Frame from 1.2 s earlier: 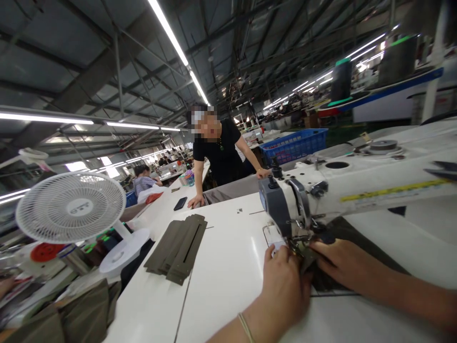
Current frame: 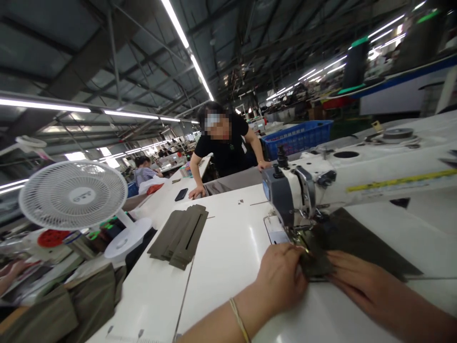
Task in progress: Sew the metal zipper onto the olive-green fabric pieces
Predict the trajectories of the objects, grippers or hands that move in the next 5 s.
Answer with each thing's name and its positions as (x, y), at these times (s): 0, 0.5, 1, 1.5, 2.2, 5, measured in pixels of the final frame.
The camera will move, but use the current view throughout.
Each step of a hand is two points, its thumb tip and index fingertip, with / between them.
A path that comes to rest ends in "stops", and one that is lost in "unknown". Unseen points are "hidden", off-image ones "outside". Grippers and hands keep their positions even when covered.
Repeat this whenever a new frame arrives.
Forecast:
olive-green fabric piece with metal zipper: (346, 246) (347, 241) (338, 234) (333, 230) (334, 231) (362, 269)
left hand: (302, 273)/(308, 256) (306, 273)/(311, 264) (300, 260)/(300, 256) (300, 261)/(300, 257) (296, 258)/(296, 255) (299, 256)/(302, 252)
right hand: (331, 271)/(313, 267) (334, 271)/(317, 277) (323, 254)/(306, 260) (325, 246)/(308, 250) (322, 242)/(310, 246) unknown

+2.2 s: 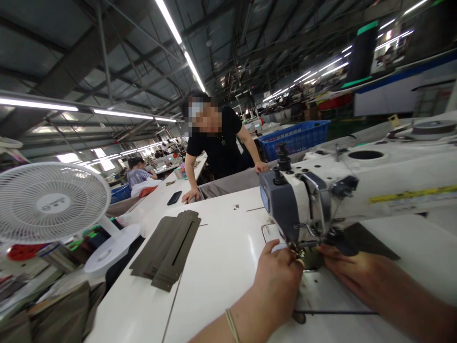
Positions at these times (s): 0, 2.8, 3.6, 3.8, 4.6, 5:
olive-green fabric piece with metal zipper: (344, 246) (385, 301) (383, 297) (382, 297) (375, 295) (372, 294)
left hand: (299, 277)/(299, 272) (304, 278)/(308, 273) (300, 277)/(305, 272) (302, 275)/(306, 275) (298, 269)/(298, 271) (295, 262)/(297, 267)

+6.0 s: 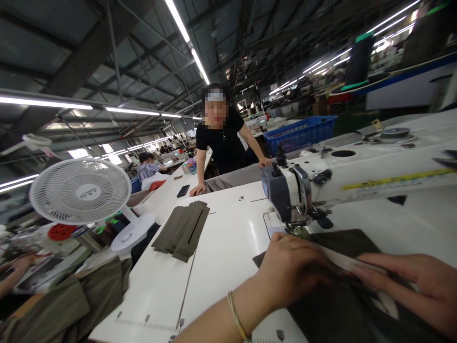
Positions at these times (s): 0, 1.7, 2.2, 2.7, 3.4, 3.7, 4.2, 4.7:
olive-green fabric piece with metal zipper: (339, 291) (350, 275) (348, 266) (346, 267) (345, 270) (343, 264) (350, 266) (349, 264)
left hand: (325, 275)/(329, 272) (308, 292)/(307, 296) (302, 273)/(304, 264) (307, 273)/(303, 265) (303, 273)/(306, 260) (298, 267)/(298, 241) (301, 268)/(311, 250) (299, 267)/(308, 250)

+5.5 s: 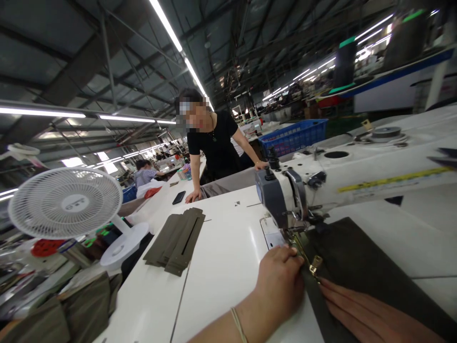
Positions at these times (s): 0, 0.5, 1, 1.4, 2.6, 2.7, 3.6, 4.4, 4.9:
olive-green fabric piece with metal zipper: (350, 274) (350, 268) (342, 256) (336, 252) (337, 256) (334, 256) (339, 250) (333, 242) (328, 237)
left hand: (296, 273)/(305, 264) (299, 270)/(304, 264) (292, 260)/(300, 255) (287, 261)/(296, 258) (294, 264)/(296, 259) (293, 264)/(296, 259) (297, 259)/(303, 258) (296, 263)/(302, 257) (294, 261)/(300, 261)

